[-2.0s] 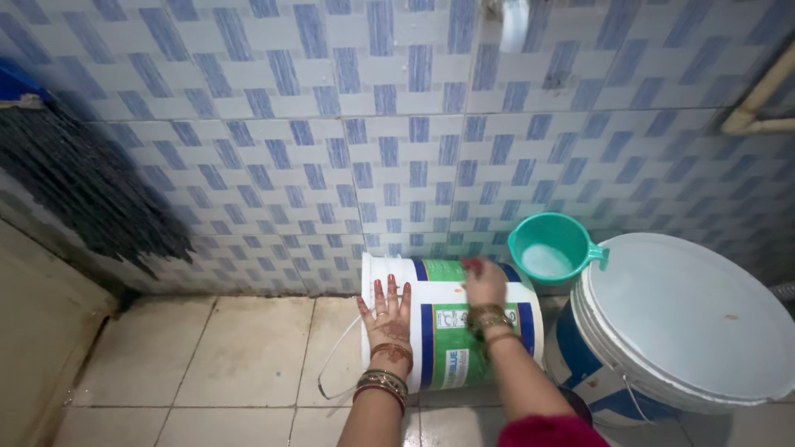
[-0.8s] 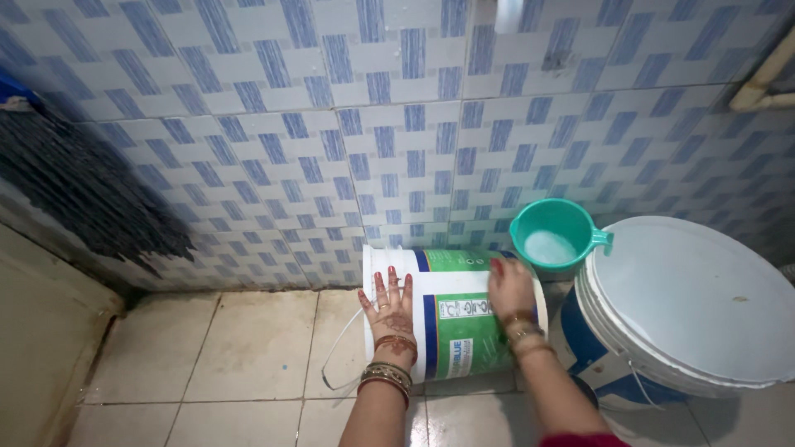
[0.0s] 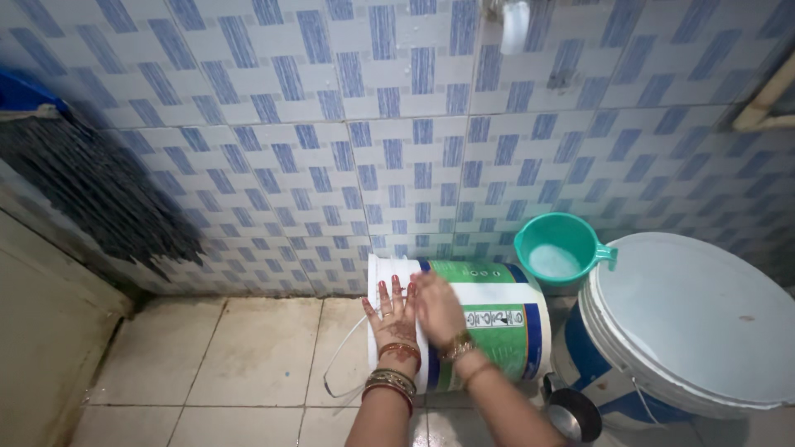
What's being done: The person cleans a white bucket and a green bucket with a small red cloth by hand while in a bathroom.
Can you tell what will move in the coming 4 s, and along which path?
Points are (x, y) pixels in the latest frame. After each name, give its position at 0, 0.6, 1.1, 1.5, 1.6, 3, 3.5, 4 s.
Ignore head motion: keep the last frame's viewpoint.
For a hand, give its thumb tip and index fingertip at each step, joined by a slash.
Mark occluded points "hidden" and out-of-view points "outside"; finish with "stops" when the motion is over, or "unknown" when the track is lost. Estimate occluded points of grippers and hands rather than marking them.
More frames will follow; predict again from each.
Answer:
small red cloth: (419, 281) (443, 275) (492, 275) (426, 302) (429, 317) (425, 274) (432, 298) (413, 264)
left hand: (405, 328)/(411, 285) (407, 332)/(409, 284) (402, 329)/(408, 284) (415, 342)/(408, 290) (416, 328)/(408, 284) (425, 370)/(408, 284) (421, 326)/(408, 273) (430, 370)/(404, 282)
right hand: (427, 292)/(422, 286) (440, 289)/(440, 287) (490, 281)/(497, 267) (420, 328)/(418, 297) (422, 347)/(419, 314) (428, 283)/(424, 270) (423, 326)/(422, 298) (410, 261)/(410, 258)

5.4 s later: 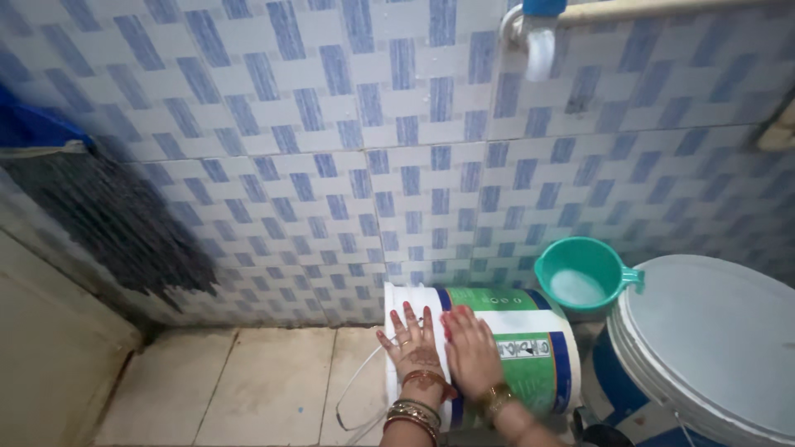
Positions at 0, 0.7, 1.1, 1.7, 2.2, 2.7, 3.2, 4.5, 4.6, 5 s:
white bucket with green label: (481, 355) (479, 359) (481, 359) (483, 356) (481, 357) (479, 353) (478, 356) (486, 380) (481, 365) (474, 361)
small red cloth: (448, 318) (453, 318) (553, 260) (573, 268) (450, 283) (430, 289) (452, 350) (453, 359) (445, 341) (436, 311)
left hand: (450, 398)/(423, 306) (455, 400)/(421, 307) (458, 402)/(422, 308) (459, 400)/(422, 306) (455, 397)/(420, 303) (454, 395)/(420, 303) (441, 374)/(417, 299) (400, 334)/(390, 336) (400, 339)/(390, 340) (413, 344)/(382, 323)
right hand: (449, 335)/(448, 313) (447, 351)/(447, 314) (550, 262)/(558, 257) (568, 271)/(584, 267) (461, 287)/(455, 276) (431, 289)/(426, 285) (454, 382)/(445, 354) (445, 394)/(444, 361) (440, 379)/(438, 346) (436, 319)/(433, 301)

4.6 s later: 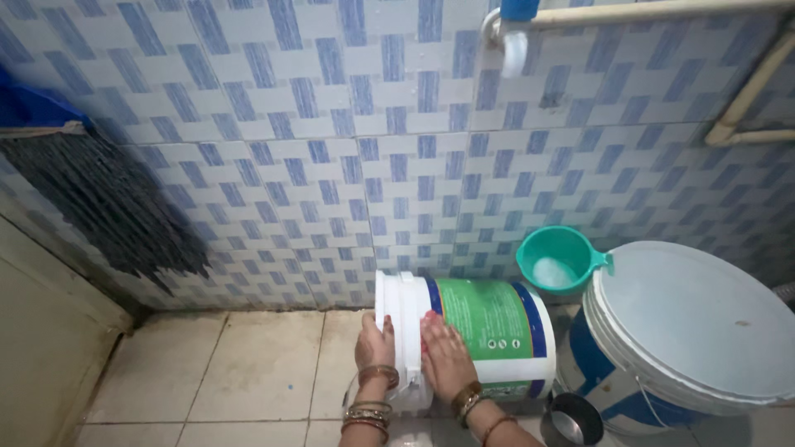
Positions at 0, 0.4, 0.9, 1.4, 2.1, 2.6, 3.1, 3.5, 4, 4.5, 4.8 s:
white bucket with green label: (463, 341) (456, 336) (460, 336) (458, 331) stops
small red cloth: (430, 319) (422, 292) (439, 334) (415, 271) (432, 329) (415, 269) (433, 325) (415, 268) (424, 313) (418, 259) (413, 269)
left hand: (388, 318)/(378, 319) (400, 321)/(371, 302) (415, 311)/(406, 291) (407, 314)/(401, 292) (408, 314)/(407, 290) (407, 312)/(406, 290) (415, 306)/(407, 291) (410, 306)/(406, 292) (414, 308)/(405, 293) (412, 306)/(408, 294) (411, 306)/(404, 288)
right hand: (425, 354)/(423, 324) (422, 299)/(419, 283) (432, 363)/(432, 334) (414, 272)/(412, 275) (426, 360)/(425, 329) (413, 267)/(413, 272) (427, 363)/(425, 329) (413, 270)/(413, 266) (426, 335)/(425, 308) (409, 266)/(415, 251) (408, 266)/(411, 267)

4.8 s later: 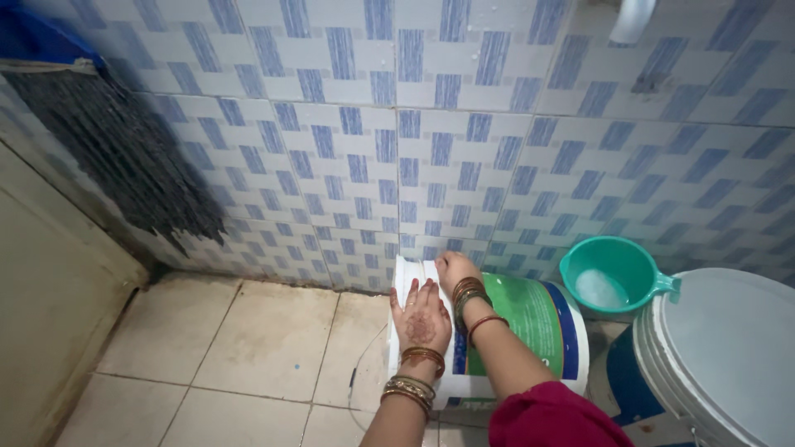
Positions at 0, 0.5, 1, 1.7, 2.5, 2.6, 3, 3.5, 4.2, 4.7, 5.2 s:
white bucket with green label: (488, 338) (491, 340) (495, 353) (514, 424) (501, 406) (502, 405) (505, 407) (504, 411) (506, 425) (504, 411) (498, 370)
small red cloth: (443, 261) (475, 329) (460, 303) (481, 360) (468, 343) (469, 342) (473, 370) (474, 353) (484, 431) (471, 379) (479, 350)
left hand: (439, 304)/(433, 283) (445, 304)/(437, 283) (452, 333)/(443, 310) outside/(457, 364) (458, 422)/(445, 352) (460, 425)/(446, 353) (444, 414)/(451, 357) (447, 445)/(450, 372) (423, 399)/(407, 384) (403, 418)/(394, 392) (396, 387)/(411, 398)
right hand: (439, 257)/(441, 259) (463, 366)/(466, 334) (461, 330)/(455, 302) (463, 413)/(470, 359) (459, 432)/(458, 336) (457, 435)/(457, 340) (468, 427)/(463, 371) (460, 390)/(460, 351) outside/(468, 430) (457, 432)/(457, 383) (476, 412)/(462, 351)

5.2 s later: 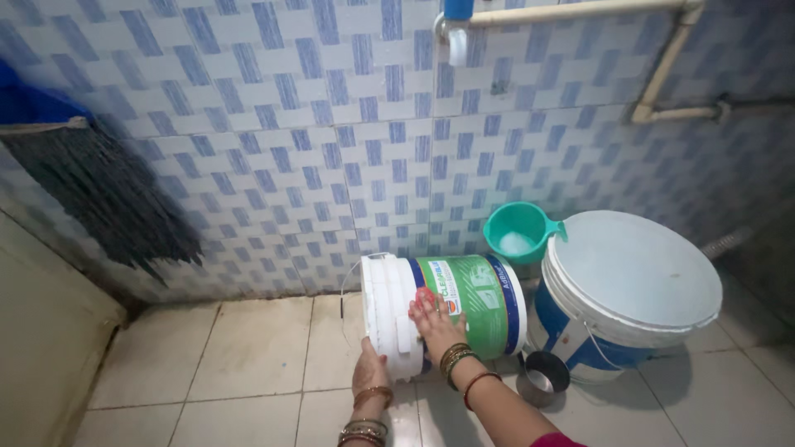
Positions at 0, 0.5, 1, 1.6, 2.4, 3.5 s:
white bucket with green label: (442, 313) (442, 302) stops
small red cloth: (425, 299) (425, 288) (427, 289) (418, 298) (416, 270) (417, 265)
left hand: (366, 342)/(380, 353) (370, 318)/(365, 290) (387, 309)/(398, 276) (380, 308)/(392, 272) (403, 344)/(392, 273) (403, 342)/(392, 272)
right hand: (430, 347)/(412, 303) (425, 322)/(410, 294) (429, 331)/(412, 292) (416, 327)/(411, 301) (409, 293)/(409, 268) (409, 278)/(410, 265)

